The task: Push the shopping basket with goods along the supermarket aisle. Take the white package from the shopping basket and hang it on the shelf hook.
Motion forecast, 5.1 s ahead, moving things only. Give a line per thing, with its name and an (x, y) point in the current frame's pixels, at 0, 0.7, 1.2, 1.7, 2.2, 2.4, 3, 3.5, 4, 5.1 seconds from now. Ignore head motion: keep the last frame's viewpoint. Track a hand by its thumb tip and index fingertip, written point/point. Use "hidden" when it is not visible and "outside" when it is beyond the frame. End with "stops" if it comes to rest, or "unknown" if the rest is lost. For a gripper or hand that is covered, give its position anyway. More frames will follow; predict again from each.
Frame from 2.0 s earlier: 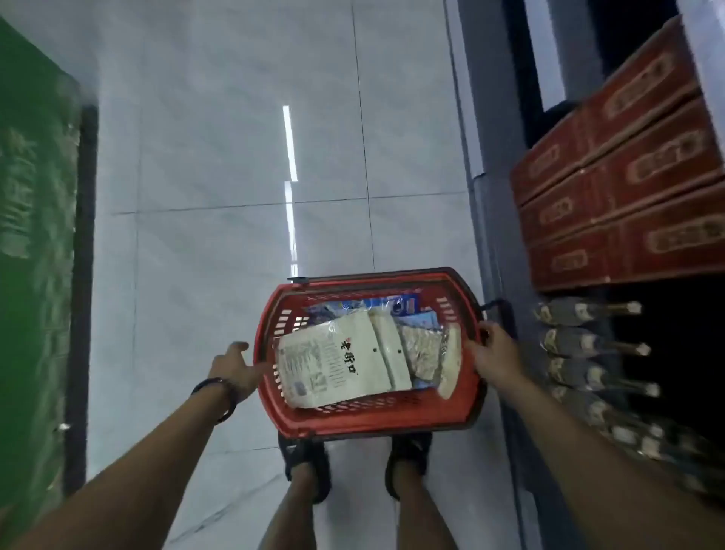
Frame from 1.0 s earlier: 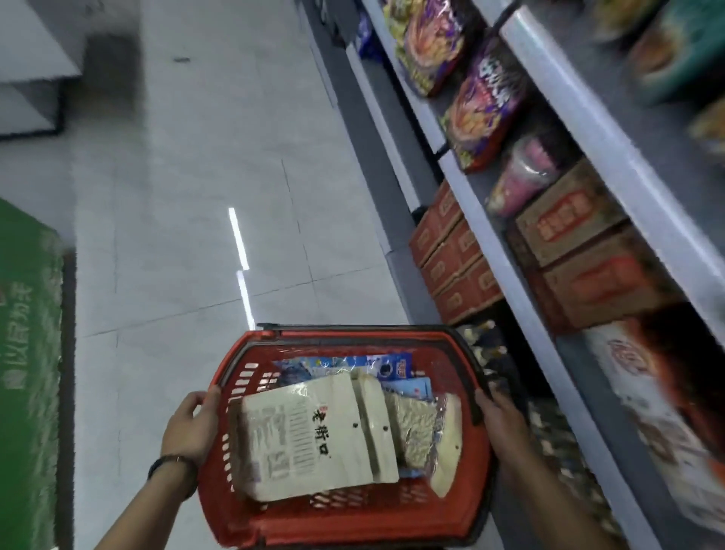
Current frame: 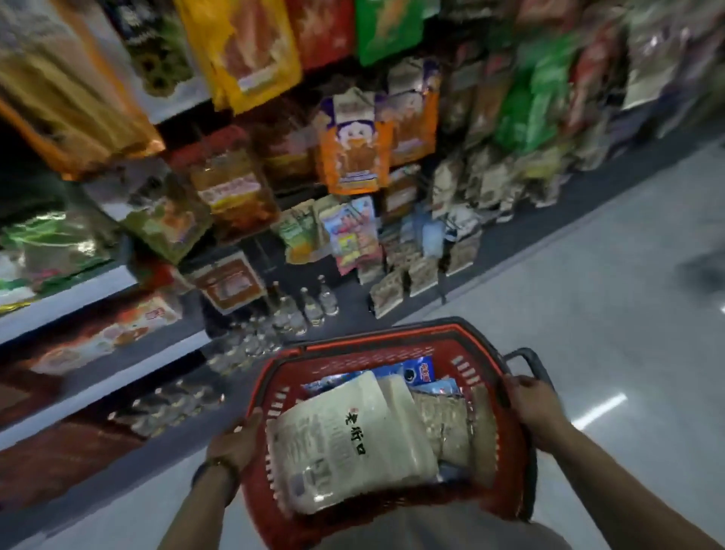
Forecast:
red shopping basket: (387, 437) (598, 269) (696, 201) outside outside outside outside outside outside (713, 147)
white seed package: (338, 442) (554, 255) (658, 188) (705, 134) outside outside outside outside (721, 137) (683, 167)
white seed package: (410, 433) (629, 274) outside outside outside outside outside outside outside hidden
transparent sunflower seed package: (451, 431) (653, 309) outside outside outside outside outside outside outside (718, 147)
left hand: (261, 403)/(258, 422) (516, 203)/(508, 214) (627, 136)/(602, 161) (670, 100)/(653, 117) (716, 72)/(709, 85) outside/(719, 72) (709, 59)/(705, 70) outside/(722, 78) (702, 141)/(693, 147) (684, 165)/(675, 167)
right hand: (504, 377)/(501, 403) outside outside outside outside outside outside outside outside (690, 157)/(685, 157)

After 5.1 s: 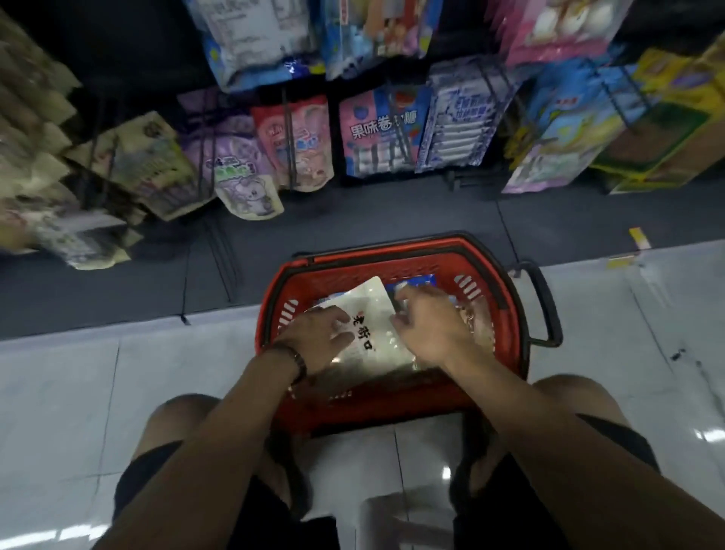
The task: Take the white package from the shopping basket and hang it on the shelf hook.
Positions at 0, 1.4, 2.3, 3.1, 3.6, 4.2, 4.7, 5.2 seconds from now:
white seed package: (351, 338) (340, 330) (376, 197) outside outside outside outside outside
left hand: (350, 338)/(348, 324) (361, 385)/(323, 307) unknown
right hand: (391, 319)/(396, 309) (367, 332)/(357, 318) unknown

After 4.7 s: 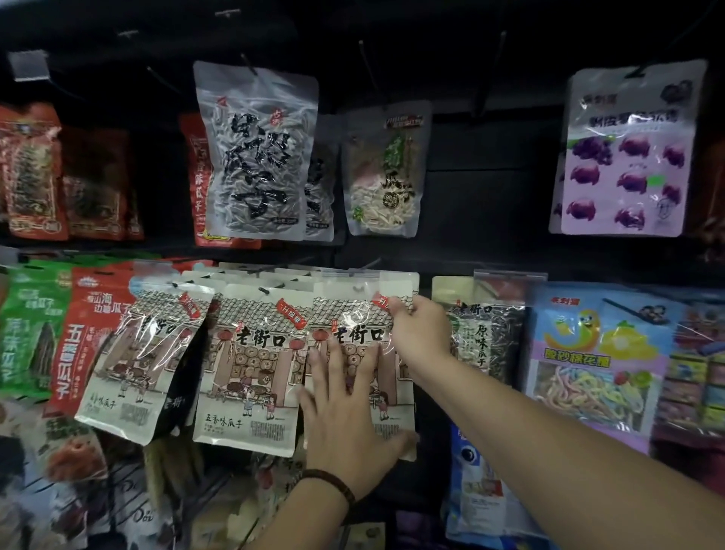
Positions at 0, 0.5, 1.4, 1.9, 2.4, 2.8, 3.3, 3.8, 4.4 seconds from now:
white seed package: (360, 365) (363, 356) (353, 344) stops
left hand: (418, 429)/(369, 339) (400, 412)/(377, 347) outside outside outside outside outside outside (383, 442)/(381, 441)
right hand: (394, 294)/(395, 315) (395, 295)/(405, 305) outside outside outside outside outside outside (498, 446)/(499, 481)

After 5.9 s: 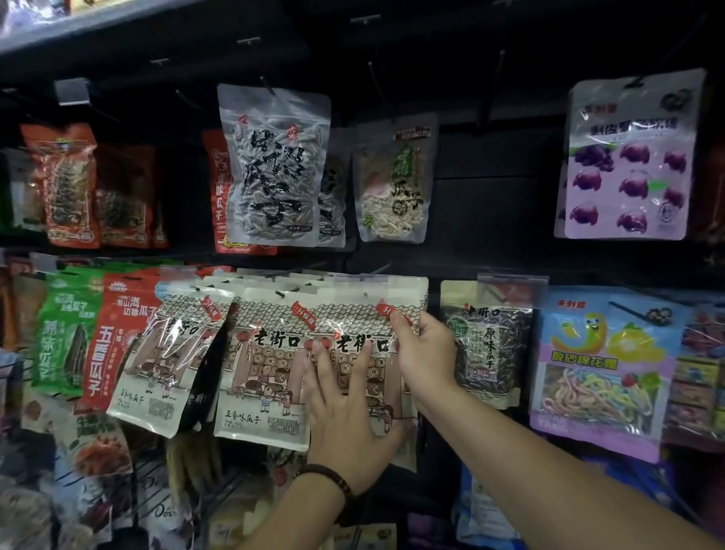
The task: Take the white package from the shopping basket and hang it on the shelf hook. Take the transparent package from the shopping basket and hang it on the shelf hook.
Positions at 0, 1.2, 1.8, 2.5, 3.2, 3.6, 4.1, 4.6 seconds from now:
left hand: (409, 417)/(367, 341) outside outside outside outside outside outside outside
right hand: (396, 307)/(399, 336) outside outside outside outside outside outside outside

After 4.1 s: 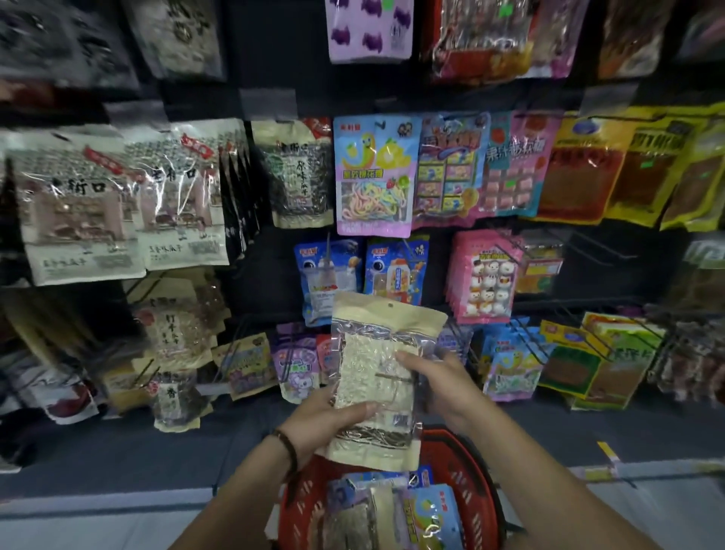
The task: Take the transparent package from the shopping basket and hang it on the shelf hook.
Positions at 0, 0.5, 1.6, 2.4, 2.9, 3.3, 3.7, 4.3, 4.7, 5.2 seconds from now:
transparent sunflower seed package: (379, 381) (355, 349) (294, 228) (281, 199) (289, 185) stops
transparent sunflower seed package: (360, 524) (360, 524) (360, 524) (360, 524) (360, 524) (360, 524) (360, 524) (357, 531) (356, 530) (377, 494)
left hand: (379, 404)/(351, 375) (388, 318)/(359, 293) (269, 180)/(231, 162) (305, 210)/(284, 152) (312, 209)/(285, 165) (316, 264)/(306, 238) (343, 429)/(343, 421) (355, 515)/(351, 509) (347, 515)/(343, 501) (366, 485)/(366, 452)
right hand: (389, 357)/(412, 354) (367, 331)/(356, 334) (316, 158)/(314, 166) (305, 126)/(303, 145) (308, 128)/(307, 145) (331, 204)/(337, 204) (369, 410)/(372, 415) (383, 540)/(392, 546) (375, 520)/(367, 517) (392, 431)/(403, 450)

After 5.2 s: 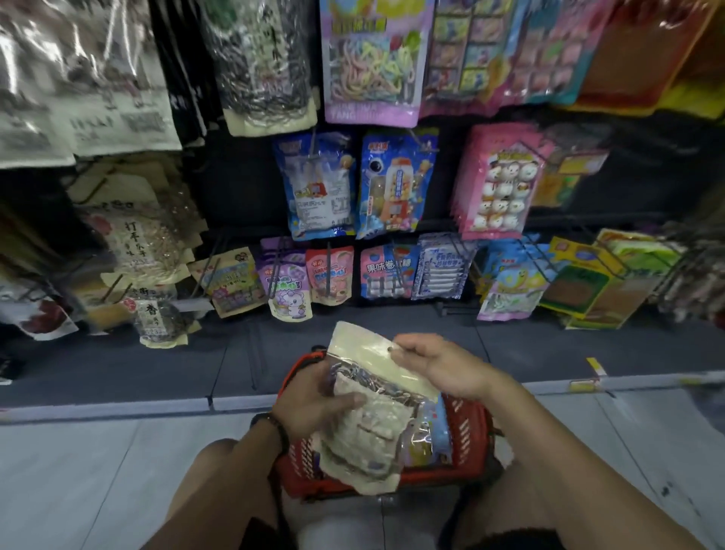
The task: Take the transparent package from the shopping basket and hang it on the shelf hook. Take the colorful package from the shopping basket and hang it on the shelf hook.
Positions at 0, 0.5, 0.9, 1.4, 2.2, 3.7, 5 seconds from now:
transparent sunflower seed package: (370, 408) (370, 345) (322, 281) (285, 193) (220, 20) (252, 42) hidden
colorful blue and pink candy package: (421, 434) (421, 434) (421, 434) (421, 434) (421, 434) (421, 434) (383, 423)
left hand: (359, 401)/(359, 369) (365, 301)/(332, 278) (336, 245)/(351, 232) (242, 109)/(262, 124) (273, 84)/outside (337, 276)/(322, 229) (363, 428)/(360, 399)
right hand: (388, 349)/(400, 368) (398, 271)/(393, 271) (317, 217)/(320, 270) (331, 91)/(324, 107) outside (370, 255)/(375, 263) (397, 415)/(397, 416)

